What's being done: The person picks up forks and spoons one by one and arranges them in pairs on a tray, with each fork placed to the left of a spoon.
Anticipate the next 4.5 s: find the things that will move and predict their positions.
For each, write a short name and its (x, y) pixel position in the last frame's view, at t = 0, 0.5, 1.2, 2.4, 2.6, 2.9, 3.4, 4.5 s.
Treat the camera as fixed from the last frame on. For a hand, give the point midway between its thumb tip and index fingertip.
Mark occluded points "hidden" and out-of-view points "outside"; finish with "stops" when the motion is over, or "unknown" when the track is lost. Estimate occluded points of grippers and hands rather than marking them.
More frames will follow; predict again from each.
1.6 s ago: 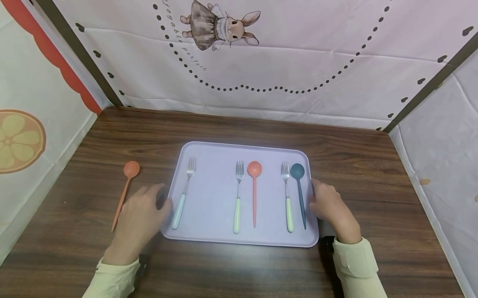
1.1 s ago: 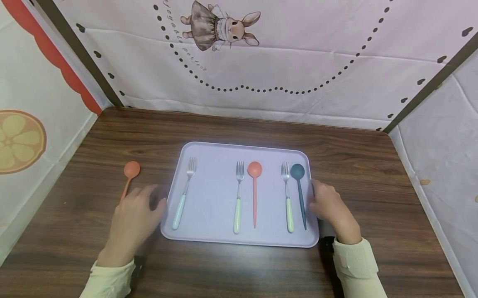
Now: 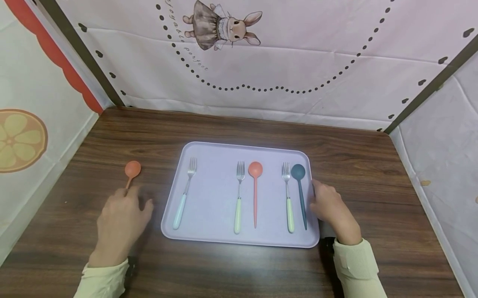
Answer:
orange plastic spoon: (127, 187) (127, 187) (129, 189) (137, 188) (139, 187) (141, 186) (144, 185) (154, 184)
left hand: (138, 196) (132, 193) (122, 202) (127, 198) (129, 198) (131, 198) (134, 197) (141, 196)

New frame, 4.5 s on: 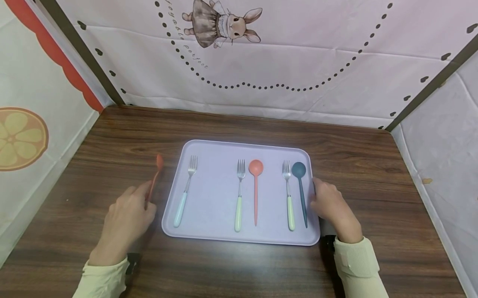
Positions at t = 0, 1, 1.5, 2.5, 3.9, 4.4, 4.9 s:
orange plastic spoon: (154, 183) (160, 184) (163, 183) (173, 185) (189, 187) (193, 190) (196, 190)
left hand: (142, 194) (149, 194) (153, 192) (163, 192) (177, 193) (181, 195) (186, 194)

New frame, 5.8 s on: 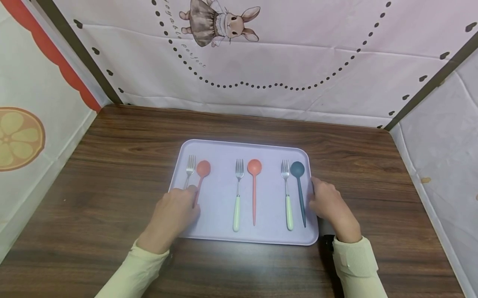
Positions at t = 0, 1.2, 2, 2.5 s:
left hand: (184, 201) (190, 199) (170, 195) (174, 193)

